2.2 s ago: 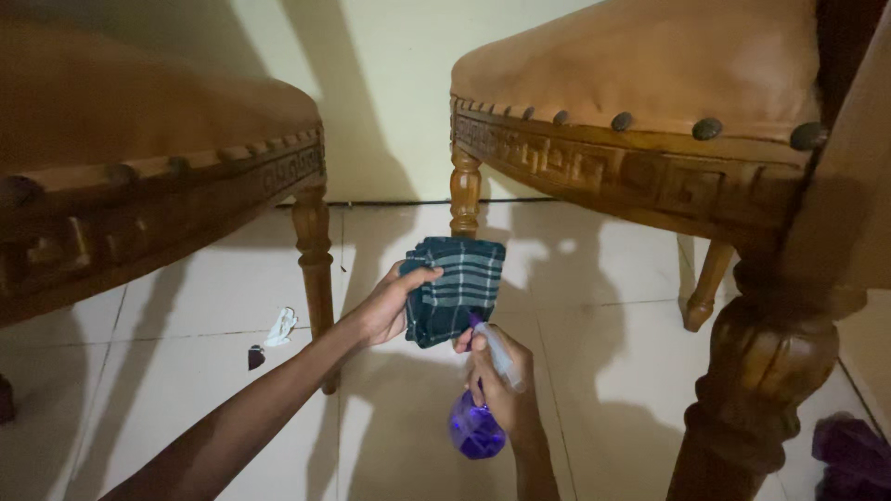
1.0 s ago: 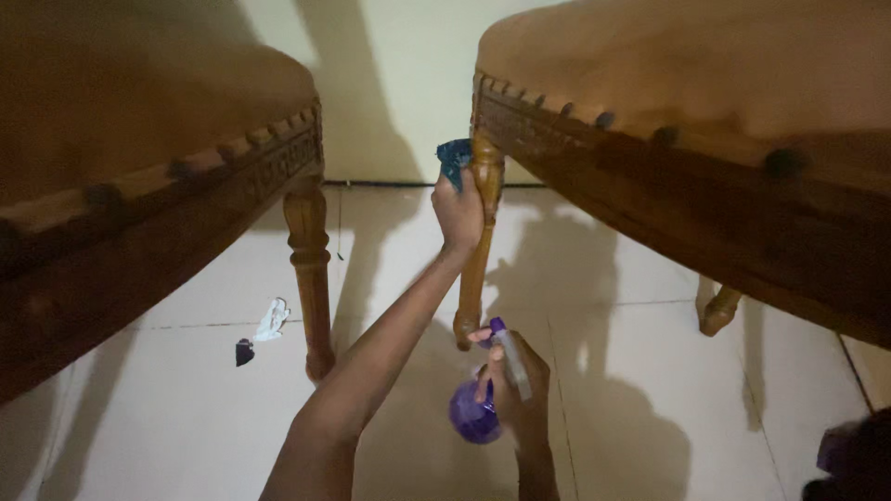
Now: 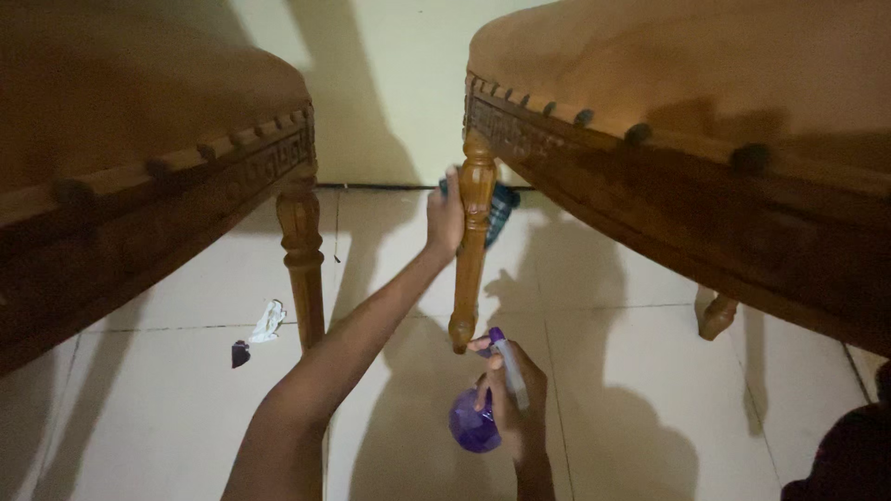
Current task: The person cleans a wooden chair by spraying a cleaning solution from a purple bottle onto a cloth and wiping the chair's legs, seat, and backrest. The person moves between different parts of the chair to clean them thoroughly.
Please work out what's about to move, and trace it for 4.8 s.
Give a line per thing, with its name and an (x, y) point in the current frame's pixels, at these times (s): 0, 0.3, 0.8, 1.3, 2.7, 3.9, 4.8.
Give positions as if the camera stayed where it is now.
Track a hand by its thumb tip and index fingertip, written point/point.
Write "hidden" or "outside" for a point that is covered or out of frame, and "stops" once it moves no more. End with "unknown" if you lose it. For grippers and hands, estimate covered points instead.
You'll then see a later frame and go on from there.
dark green plaid cloth: (493, 209) (445, 176) (464, 163) (481, 165) (486, 204) (457, 301) (399, 270)
purple spray bottle: (482, 404) (479, 401) (485, 405) (478, 398) (484, 408) (511, 417) (459, 384)
left hand: (451, 165)/(474, 186) (463, 180)/(463, 183) (463, 210)/(468, 166) (499, 208)/(532, 177) (478, 246)/(514, 223) (449, 299)/(461, 292) (398, 272)/(406, 267)
right hand: (495, 351)/(478, 347) (496, 354)/(477, 346) (504, 352)/(484, 349) (499, 352)/(481, 347) (505, 363)/(485, 354) (517, 357)/(494, 351) (485, 335)/(468, 334)

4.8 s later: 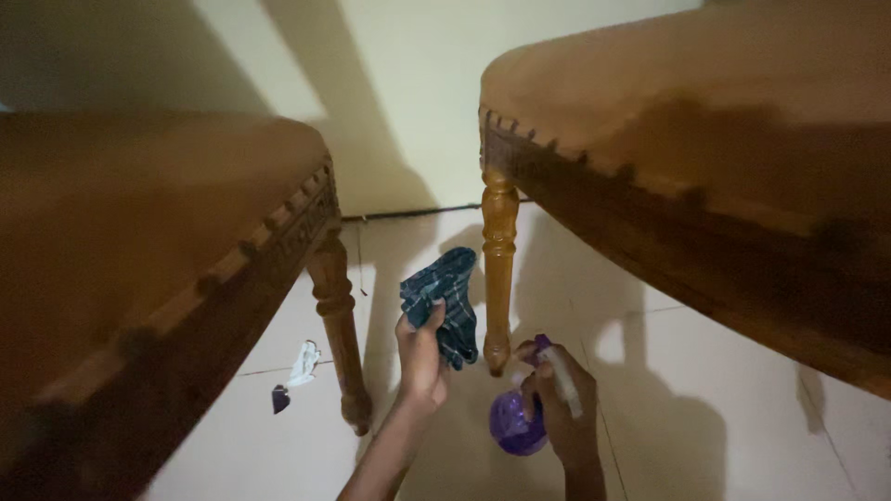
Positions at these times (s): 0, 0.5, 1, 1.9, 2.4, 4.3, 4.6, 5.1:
dark green plaid cloth: (441, 299) (478, 280) (468, 282) (456, 210) (455, 258) (479, 276) (483, 270) (475, 278)
left hand: (442, 303)/(447, 295) (490, 293)/(487, 275) (466, 290)/(463, 274) (472, 234)/(472, 222) (466, 278)/(463, 255) (474, 269)/(497, 273) (484, 304)/(493, 277) (478, 294)/(479, 277)
right hand: (544, 357)/(523, 354) (523, 333)/(507, 340) (520, 344)/(506, 347) (523, 351)/(508, 354) (521, 357)/(505, 359) (541, 355)/(525, 358) (554, 354)/(538, 355) (551, 351)/(533, 355)

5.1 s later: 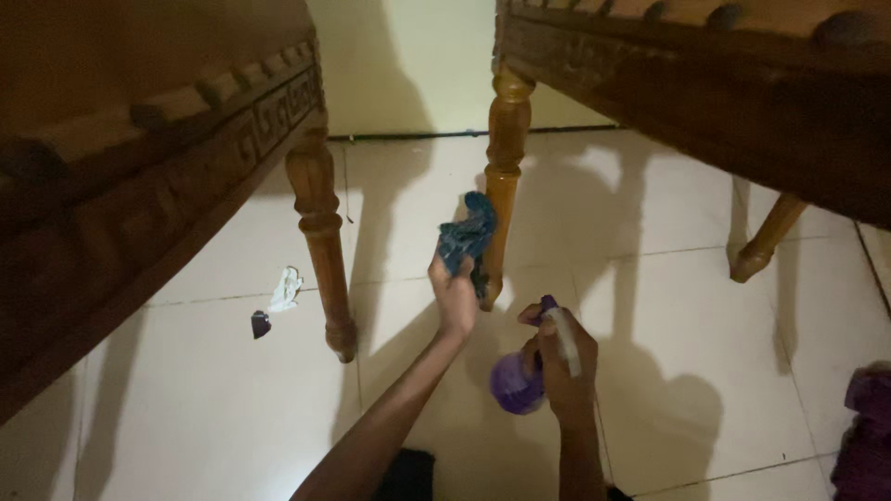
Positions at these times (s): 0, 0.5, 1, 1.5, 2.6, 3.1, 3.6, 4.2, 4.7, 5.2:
dark green plaid cloth: (468, 239) (461, 282) (459, 288) (466, 294) (459, 288) (447, 288) (465, 231) (468, 238) (451, 214) (448, 206)
purple spray bottle: (526, 369) (516, 365) (513, 366) (521, 372) (506, 371) (496, 366) (496, 360) (518, 363) stops
left hand: (470, 256)/(472, 238) (459, 300)/(451, 286) (454, 302)/(449, 289) (464, 308)/(464, 291) (457, 304)/(455, 289) (443, 306)/(441, 292) (482, 253)/(487, 257) (469, 238)/(489, 246) (465, 234)/(471, 211) (473, 225)/(469, 207)
right hand: (547, 316)/(527, 320) (540, 318)/(516, 317) (532, 319)/(512, 321) (527, 323)/(509, 331) (513, 328)/(498, 331) (496, 321)/(490, 330) (514, 313)/(497, 307) (550, 311)/(529, 308) (538, 307)/(520, 303) (545, 307)/(524, 305)

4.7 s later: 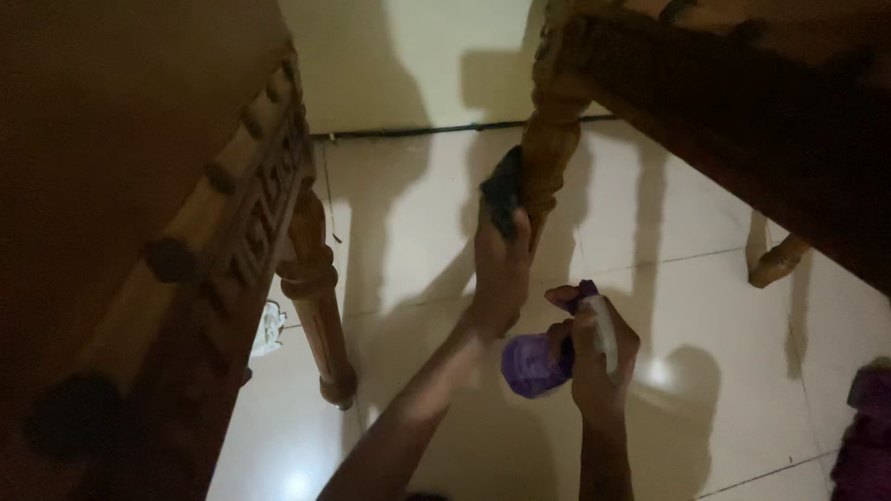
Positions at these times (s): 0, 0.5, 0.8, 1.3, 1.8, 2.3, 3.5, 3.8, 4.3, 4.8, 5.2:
dark green plaid cloth: (503, 191) (501, 182) (494, 244) (512, 251) (504, 212) (498, 228) (651, 123) outside hidden hidden hidden
purple spray bottle: (548, 352) (553, 350) (557, 344) (557, 341) (554, 341) (553, 340) (701, 303) outside hidden hidden hidden
left hand: (519, 216)/(521, 189) (528, 206)/(521, 185) (517, 251)/(507, 222) (511, 281)/(547, 257) (505, 293)/(538, 249) (494, 279)/(517, 245) (676, 123)/(653, 86) outside unknown
right hand: (589, 301)/(562, 293) (596, 303)/(565, 295) (599, 296)/(569, 289) (599, 292)/(570, 289) (600, 292)/(568, 290) (601, 294)/(567, 290) (785, 273)/(680, 220) outside/(846, 35) unknown

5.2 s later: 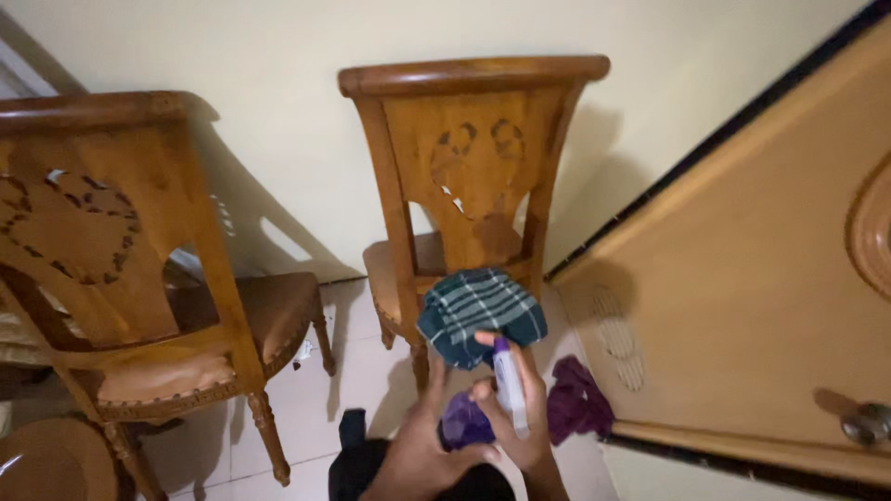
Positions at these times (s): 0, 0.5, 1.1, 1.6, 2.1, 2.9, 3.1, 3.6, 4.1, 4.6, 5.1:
dark green plaid cloth: (480, 316) (495, 305) (520, 300) (526, 361) (511, 361) (527, 345) (545, 331) (504, 344) (488, 349) (503, 345) (496, 343)
purple spray bottle: (483, 404) (494, 384) (467, 410) (449, 411) (460, 429) (433, 415) (393, 401) (339, 412) (373, 420) (369, 432) (386, 429)
left hand: (499, 449)/(445, 342) (508, 429)/(469, 359) (479, 401)/(462, 375) (464, 394)/(461, 325) (480, 409)/(488, 371) (453, 395)/(448, 342) (407, 382)/(406, 349) (347, 393)/(336, 357) (399, 408)/(389, 369) (391, 417)/(381, 380) (412, 413)/(405, 381)
right hand: (469, 381)/(482, 335) (456, 416)/(481, 320) (509, 328)/(523, 312) (552, 359)/(548, 280) (589, 330)/(515, 306) (564, 343)/(532, 323) (573, 336)/(546, 317) (529, 346)/(503, 330) (522, 349)/(489, 332) (535, 342)/(503, 327) (529, 347)/(497, 332)

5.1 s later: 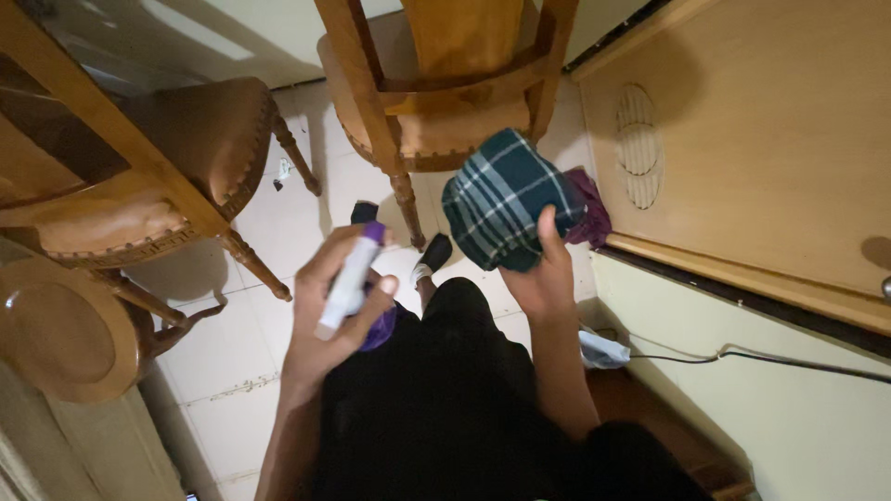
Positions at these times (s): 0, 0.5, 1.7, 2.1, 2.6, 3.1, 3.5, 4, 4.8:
dark green plaid cloth: (510, 199) (495, 213) (510, 211) (418, 173) (355, 178) (382, 173) (470, 233) (445, 178) (440, 69)
purple spray bottle: (362, 298) (416, 319) (347, 271) (269, 237) (211, 206) (248, 199) (292, 208) (314, 192) (314, 59)
left hand: (396, 281)/(388, 241) (458, 289)/(455, 262) (370, 239)/(382, 222) (302, 215)/(312, 197) (248, 186)/(266, 175) (291, 182)/(307, 175) (331, 194)/(348, 185) (361, 183)/(373, 176) (356, 68)/(377, 63)
right hand: (553, 210)/(512, 183) (544, 224)/(503, 196) (548, 212)/(520, 185) (451, 172)/(438, 153) (383, 173)/(363, 151) (412, 181)/(386, 154) (500, 238)/(485, 218) (483, 191)/(456, 162) (467, 87)/(471, 78)

